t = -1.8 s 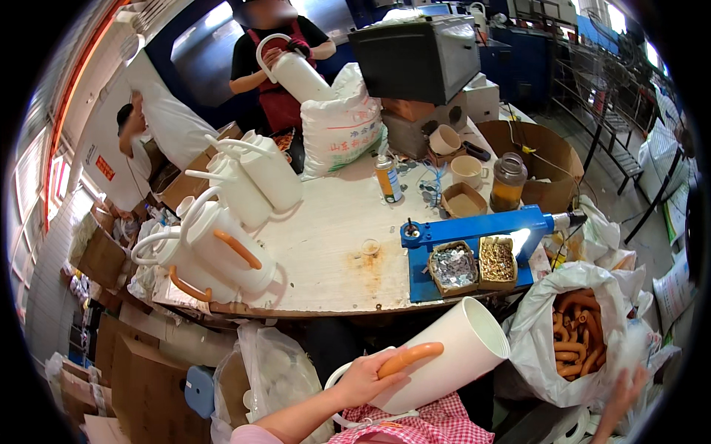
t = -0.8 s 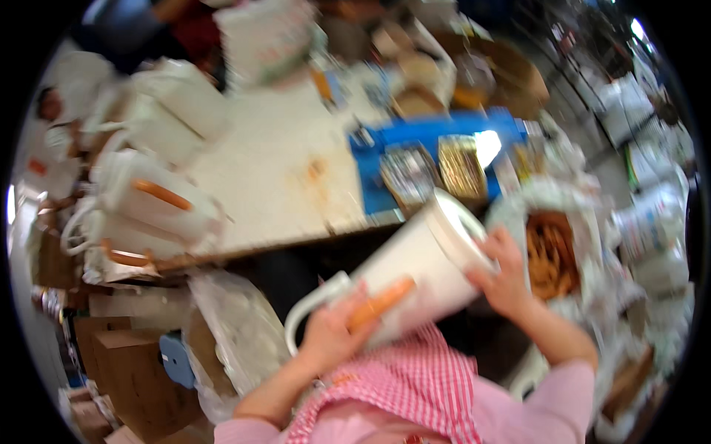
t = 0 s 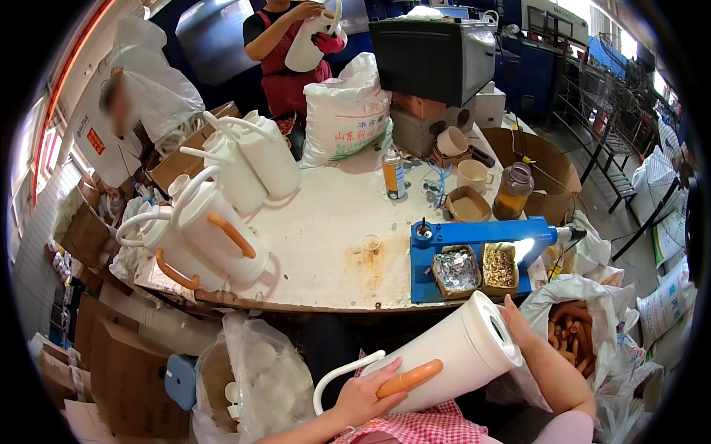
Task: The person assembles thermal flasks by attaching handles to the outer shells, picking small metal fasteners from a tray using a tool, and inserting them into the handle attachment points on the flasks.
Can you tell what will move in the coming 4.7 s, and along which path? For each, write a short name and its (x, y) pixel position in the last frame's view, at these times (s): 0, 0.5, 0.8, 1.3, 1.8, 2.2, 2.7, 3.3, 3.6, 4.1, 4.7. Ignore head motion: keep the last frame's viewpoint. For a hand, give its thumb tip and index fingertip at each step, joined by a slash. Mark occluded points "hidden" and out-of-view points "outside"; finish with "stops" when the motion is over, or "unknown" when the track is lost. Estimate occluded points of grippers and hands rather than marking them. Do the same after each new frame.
white flask with orange handle: (442, 362) (430, 367) (420, 369) (292, 223) (242, 206) (251, 206) stops
white flask shell without side handle: (311, 42) (311, 42) (311, 42) (311, 42) (311, 42) (311, 42) (356, 162) (343, 302) (337, 305) (331, 342) (393, 388)
white flask with orange handle: (180, 255) (180, 255) (180, 255) (181, 250) (173, 242) (177, 247) stops
white round flask base cap: (495, 330) (504, 330) (518, 364) hidden hidden hidden hidden hidden hidden hidden hidden
left hand: (404, 397)/(399, 370) (434, 389)/(429, 360) (296, 362)/(282, 344) (192, 271)/(171, 275) (179, 263)/(171, 262) (287, 276)/(256, 265) (292, 258)/(274, 255) (284, 290)/(316, 291) (312, 320)/(338, 303) (329, 374)/(344, 360) (306, 400)/(308, 392)
right hand: (502, 297)/(480, 309) (449, 395)/(444, 351) (450, 356)/(459, 346) (317, 257)/(326, 263) (252, 240)/(261, 238) (276, 150)/(288, 127) (324, 133)/(341, 117) (382, 370)/(395, 366) (376, 391)/(404, 374) (401, 357)/(438, 284) (468, 372)/(473, 370)

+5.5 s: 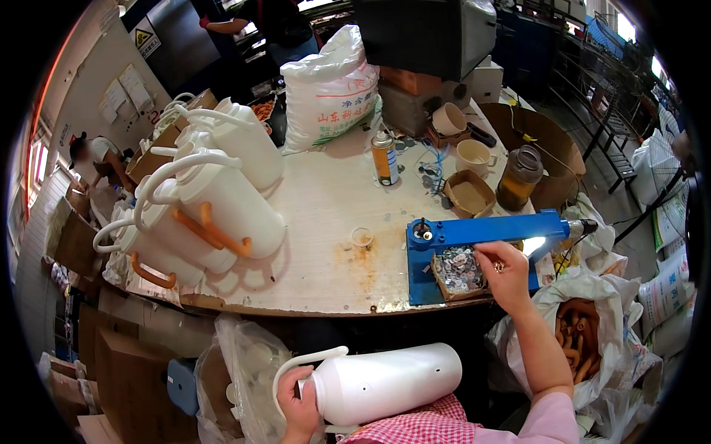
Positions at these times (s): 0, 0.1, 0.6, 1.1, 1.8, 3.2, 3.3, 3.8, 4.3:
white flask shell without side handle: (383, 384) (384, 382) (386, 379) (386, 379) (387, 377) (384, 375) (385, 374) (321, 327) (404, 238)
small brass rivet: (477, 250) (449, 224) (416, 221) (421, 218) (421, 218) (421, 218) (421, 218) (421, 218) hidden
small silver washer: hidden hidden hidden hidden (446, 260) (424, 211) (424, 211) hidden hidden
left hand: (311, 385)/(309, 373) (312, 380)/(310, 369) (312, 376)/(313, 365) (313, 374)/(313, 363) (313, 373)/(311, 360) (317, 382)/(312, 360) (315, 380)/(312, 362) (212, 352)/(218, 342) (282, 234)/(291, 226)
right hand: (478, 256)/(478, 252) (454, 226)/(452, 225) (423, 214)/(420, 214) (432, 212)/(431, 204) (450, 267)/(450, 268) (433, 220)/(434, 217) (435, 220)/(435, 218) (384, 313)/(378, 293) (496, 236)/(494, 218)

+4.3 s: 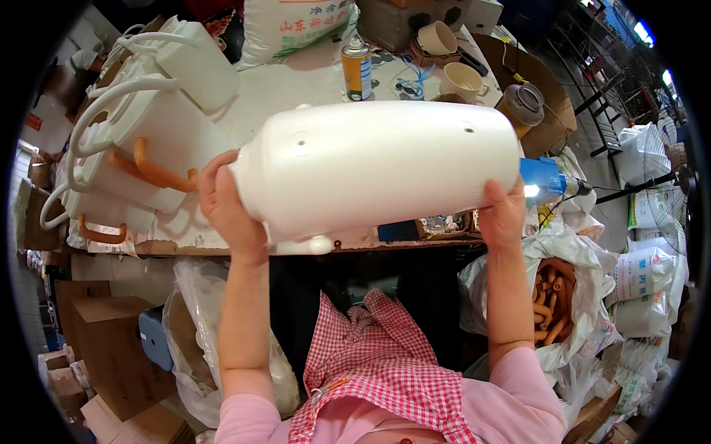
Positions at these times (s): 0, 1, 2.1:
white flask shell without side handle: (375, 169) (437, 166) (443, 158)
left hand: (221, 168)/(232, 156) (316, 152)/(326, 143) (384, 126)/(376, 99)
right hand: (491, 180)/(488, 156) (527, 191)/(524, 170) (566, 277)/(573, 273)

